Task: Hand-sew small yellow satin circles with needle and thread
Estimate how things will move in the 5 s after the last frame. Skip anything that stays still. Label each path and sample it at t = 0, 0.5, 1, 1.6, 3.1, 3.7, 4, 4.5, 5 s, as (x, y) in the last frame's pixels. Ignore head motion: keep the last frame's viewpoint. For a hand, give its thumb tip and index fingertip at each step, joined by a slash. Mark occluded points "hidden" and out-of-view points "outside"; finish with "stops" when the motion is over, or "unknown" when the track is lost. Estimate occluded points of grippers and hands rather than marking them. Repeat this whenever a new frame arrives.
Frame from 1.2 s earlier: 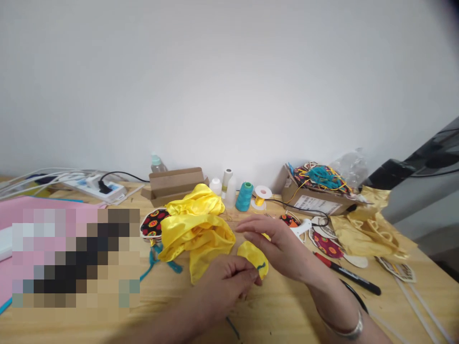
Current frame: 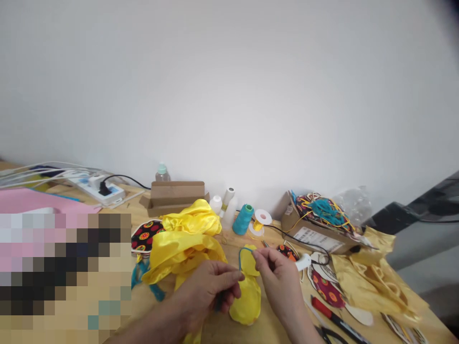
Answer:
teal fabric cord: (240, 260) (238, 252) (238, 264) (243, 300) (238, 285) (239, 293) (241, 295) (246, 275) (247, 270)
left hand: (244, 269)/(244, 284) (241, 266)/(245, 271) (245, 266)/(247, 277) (251, 288)/(253, 294) (248, 279)/(250, 288) (243, 277)/(251, 291) (247, 287)/(252, 294) (250, 283)/(249, 297) (245, 268)/(247, 283)
right hand: (255, 250)/(252, 263) (250, 253)/(250, 269) (240, 263)/(241, 281) (248, 262)/(242, 271) (254, 247)/(248, 283) (246, 261)/(245, 277) (247, 262)/(245, 277) (250, 257)/(248, 267) (252, 258)/(252, 265)

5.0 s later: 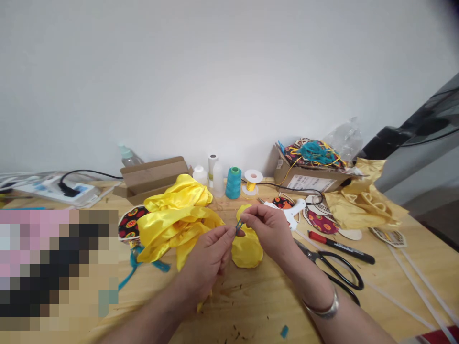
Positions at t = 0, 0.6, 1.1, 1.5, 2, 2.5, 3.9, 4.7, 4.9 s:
teal fabric cord: (238, 227) (237, 229) (233, 230) (232, 228) (230, 231) (230, 233) (231, 230) (239, 234) (239, 236)
left hand: (236, 226)/(241, 238) (239, 232)/(245, 245) (234, 226)/(236, 226) (233, 227)/(234, 236) (228, 224)/(232, 232) (230, 225)/(231, 234) (231, 226)/(235, 236) (240, 233)/(241, 256) (241, 234)/(241, 256)
right hand: (241, 215)/(243, 222) (240, 218)/(240, 227) (237, 220)/(237, 228) (236, 221)/(237, 228) (236, 219)/(236, 227) (237, 219)/(235, 227) (236, 225)/(234, 227) (247, 200)/(242, 189) (232, 191)/(236, 184)

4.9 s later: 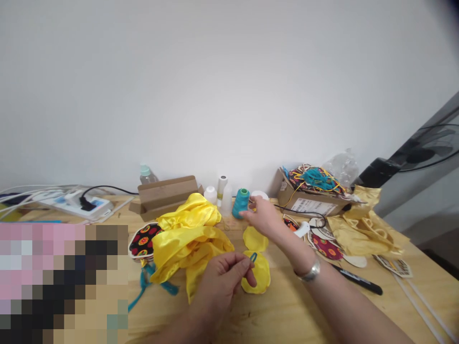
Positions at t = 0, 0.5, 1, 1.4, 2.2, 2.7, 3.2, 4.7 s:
teal fabric cord: (252, 258) (251, 255) (253, 258) (252, 257) (253, 258) (254, 258) (256, 260) (276, 300)
white spool of yellow thread: (260, 197) (260, 197) (260, 197) (260, 197) (260, 197) (260, 197) (260, 197) (251, 217)
left hand: (254, 256)/(255, 279) (251, 253)/(251, 276) (254, 257)/(254, 278) (252, 255)/(251, 277) (252, 257)/(252, 275) (254, 257)/(254, 275) (253, 258)/(255, 276) (273, 300)/(271, 315)
right hand: (242, 212)/(245, 204) (230, 207)/(237, 204) (262, 204)/(262, 209) (251, 214)/(248, 216) (246, 215)/(247, 215) (251, 199)/(251, 203) (239, 212)/(241, 211) (256, 195)/(257, 198)

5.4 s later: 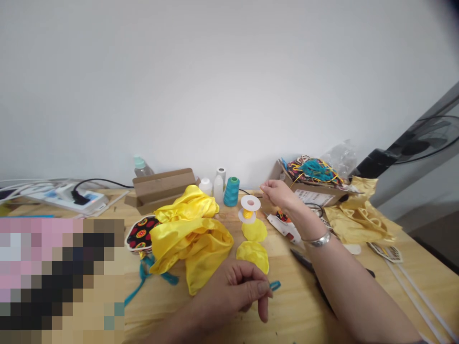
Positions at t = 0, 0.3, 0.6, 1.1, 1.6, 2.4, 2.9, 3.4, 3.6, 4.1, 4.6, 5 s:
teal fabric cord: (274, 286) (275, 286) (275, 286) (275, 287) (274, 287) (245, 239) (245, 244) (248, 244) (248, 243) (237, 233) (250, 245) (246, 241)
needle with yellow thread: (261, 191) (263, 209) (248, 223) (278, 198) (242, 218) (250, 229) (249, 242) (250, 241) (250, 240) (253, 229) (257, 223) (252, 234)
left hand: (271, 286)/(269, 300) (272, 286)/(269, 300) (273, 286)/(269, 300) (273, 286)/(270, 300) (273, 286)/(270, 300) (243, 239)/(244, 252) (245, 242)/(244, 256) (249, 241)/(250, 255) (250, 242)/(252, 252) (240, 236)/(243, 250) (253, 248)/(258, 253) (250, 243)/(252, 249)
right hand: (261, 187)/(263, 192) (265, 206)/(273, 217) (248, 223)/(259, 233) (282, 194)/(283, 202) (243, 220)/(245, 227) (253, 227)/(252, 236) (247, 239)/(248, 243) (250, 238)/(251, 245) (251, 238)/(251, 245) (254, 226)/(256, 235) (258, 223)/(256, 221) (257, 232)/(243, 226)

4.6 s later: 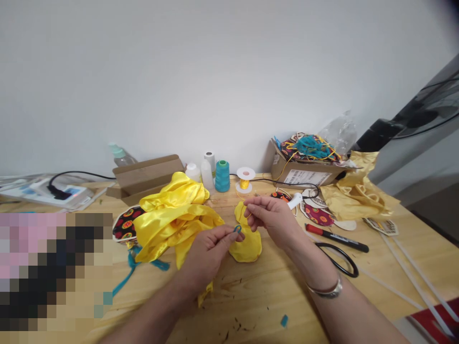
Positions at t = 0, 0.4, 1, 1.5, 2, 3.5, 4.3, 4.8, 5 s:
teal fabric cord: (237, 229) (233, 225) (232, 224) (231, 223) (224, 219) (226, 223) stops
needle with yellow thread: (245, 206) (240, 218) (240, 219) (241, 213) (236, 218) (232, 230) (231, 225) (234, 227) (236, 224)
left hand: (240, 232)/(246, 237) (237, 228)/(241, 233) (234, 226)/(239, 234) (233, 226)/(238, 235) (226, 221)/(233, 227) (231, 224)/(236, 230) (231, 225)/(232, 235) (233, 227)/(236, 233) (232, 226)/(236, 232)
right hand: (246, 206)/(244, 205) (245, 215)/(230, 211) (243, 217)/(230, 208) (244, 213)/(244, 219) (240, 217)/(239, 225) (228, 230)/(237, 242) (230, 228)/(225, 221) (232, 227)/(234, 228) (237, 223)/(238, 228)

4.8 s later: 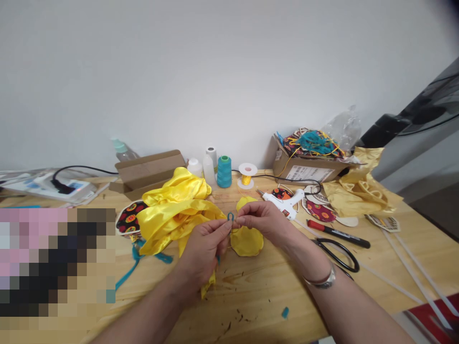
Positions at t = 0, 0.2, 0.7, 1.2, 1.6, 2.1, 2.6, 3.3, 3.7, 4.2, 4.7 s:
teal fabric cord: (230, 219) (230, 219) (235, 223) (226, 215) (219, 211) (219, 211) (219, 211) (217, 210) (218, 211) (222, 213) (224, 215)
needle with yellow thread: (236, 222) (238, 219) (240, 223) (235, 214) (227, 224) (227, 223) (228, 223) (232, 211) (231, 214) (229, 219) (229, 221)
left hand: (235, 221)/(238, 228) (234, 221)/(238, 226) (238, 224)/(245, 230) (231, 218)/(237, 222) (225, 213)/(230, 219) (224, 212)/(230, 214) (224, 211)/(230, 213) (222, 212)/(228, 212) (224, 211)/(230, 212) (227, 214)/(233, 215) (231, 215)/(235, 219)
right hand: (235, 221)/(236, 222) (239, 217)/(240, 222) (239, 221)/(239, 225) (239, 210)/(231, 210) (226, 233)/(223, 235) (228, 222)/(227, 233) (226, 228)/(238, 238) (237, 211)/(233, 215) (235, 216)/(232, 220) (234, 221)/(233, 227) (231, 224)/(230, 229)

